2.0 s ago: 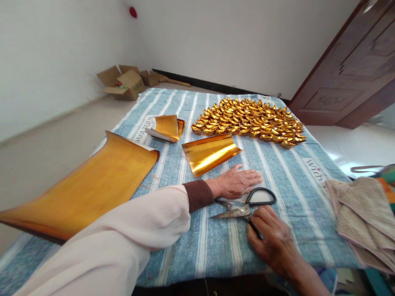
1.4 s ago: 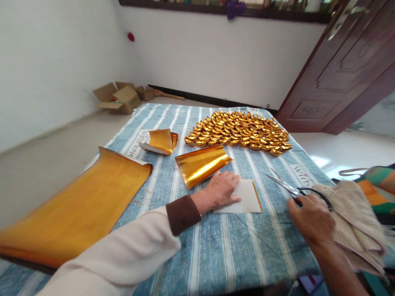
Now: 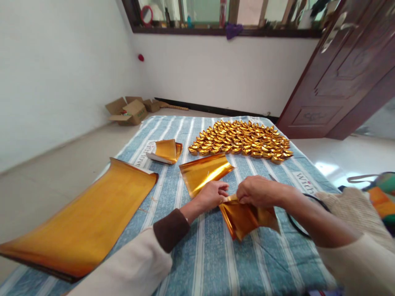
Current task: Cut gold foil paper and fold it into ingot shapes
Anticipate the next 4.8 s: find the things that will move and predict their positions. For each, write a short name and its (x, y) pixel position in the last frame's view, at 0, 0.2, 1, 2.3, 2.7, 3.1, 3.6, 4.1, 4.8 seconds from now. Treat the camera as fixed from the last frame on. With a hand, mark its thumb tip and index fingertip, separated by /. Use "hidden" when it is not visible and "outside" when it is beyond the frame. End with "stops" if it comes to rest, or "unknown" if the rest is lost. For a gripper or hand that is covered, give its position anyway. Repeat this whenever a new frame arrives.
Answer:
small gold foil sheet: (248, 217) (247, 216) (238, 215) (167, 152) stops
small gold foil sheet: (206, 173) (206, 173) (206, 173) (205, 190) (222, 195) (224, 189) (224, 187) (223, 185) (220, 186)
left hand: (227, 200)/(230, 196) (229, 200)/(232, 193) (218, 207)/(224, 200) (194, 184)/(203, 184) (202, 207)/(208, 209) (206, 203)/(211, 208) (205, 191)/(201, 200) (220, 194)/(223, 182) (239, 211)/(233, 190)
right hand: (245, 199)/(247, 206) (237, 199)/(236, 202) (230, 201)/(235, 204) (218, 194)/(214, 201) (236, 203)/(233, 207) (241, 202)/(239, 202) (238, 189)/(237, 180) (238, 187)/(239, 174) (236, 187)/(236, 189)

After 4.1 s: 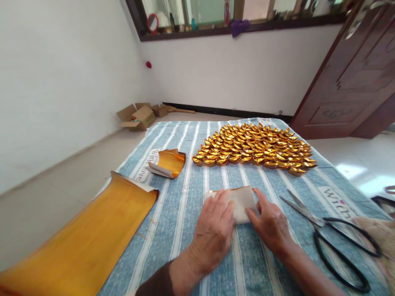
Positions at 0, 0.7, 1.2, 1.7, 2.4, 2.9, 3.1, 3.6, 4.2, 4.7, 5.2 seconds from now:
left hand: (230, 218)/(234, 202) (254, 240)/(246, 210) (254, 238)/(245, 209) (253, 237)/(244, 209) (254, 238)/(243, 207) (244, 221)/(241, 204) (242, 220)/(239, 202) (237, 221)/(238, 202) (213, 226)/(219, 200) (235, 212)/(237, 194) (243, 212)/(238, 188)
right hand: (252, 207)/(253, 190) (250, 208)/(250, 208) (249, 207)/(250, 211) (249, 206)/(250, 211) (247, 209)/(252, 215) (247, 217)/(252, 206) (250, 217)/(252, 205) (259, 216)/(255, 205) (261, 216)/(255, 205) (259, 216)/(256, 204) (305, 227)/(313, 225)

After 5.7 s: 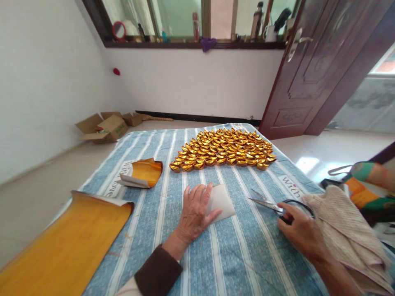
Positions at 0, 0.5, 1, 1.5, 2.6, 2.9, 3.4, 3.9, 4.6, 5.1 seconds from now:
black-handled scissors: (280, 210) (258, 211) (254, 212) (251, 212) (243, 201) (243, 203) (246, 206) (246, 206) (244, 207) (246, 211)
left hand: (219, 208)/(212, 185) (220, 208)/(213, 184) (219, 207)/(215, 192) (223, 220)/(225, 203) (223, 208)/(223, 192) stops
right hand: (281, 218)/(276, 206) (269, 219)/(259, 214) (266, 222)/(255, 218) (262, 218)/(254, 215) (252, 204)/(245, 203) (251, 203)/(245, 205) (254, 207)/(246, 208) (255, 208)/(248, 208) (252, 208)/(245, 207) (254, 213)/(245, 212)

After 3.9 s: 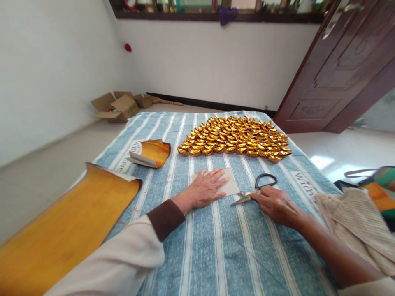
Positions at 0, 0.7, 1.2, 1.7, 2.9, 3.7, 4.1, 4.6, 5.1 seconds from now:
black-handled scissors: (251, 196) (249, 196) (249, 201) (242, 199) (236, 207) (229, 210) (223, 210) (218, 216) (289, 199)
right hand: (260, 199)/(252, 198) (257, 199)/(250, 197) (259, 204)/(249, 201) (252, 204)/(244, 200) (244, 210)/(237, 207) (235, 211)/(228, 210) (230, 212)/(224, 210) (225, 220)/(219, 217) (291, 204)/(285, 196)

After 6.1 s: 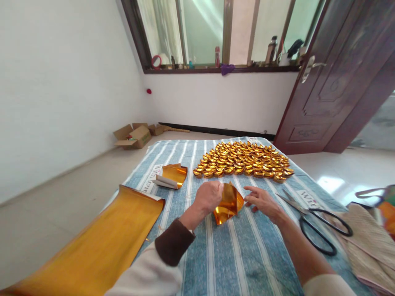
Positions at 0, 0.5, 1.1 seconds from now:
small gold foil sheet: (227, 204) (222, 205) (208, 202)
left hand: (221, 185)/(220, 195) (220, 192)/(217, 198) (199, 197)/(205, 201)
right hand: (246, 198)/(242, 189) (234, 195)/(231, 190) (226, 197)/(222, 196)

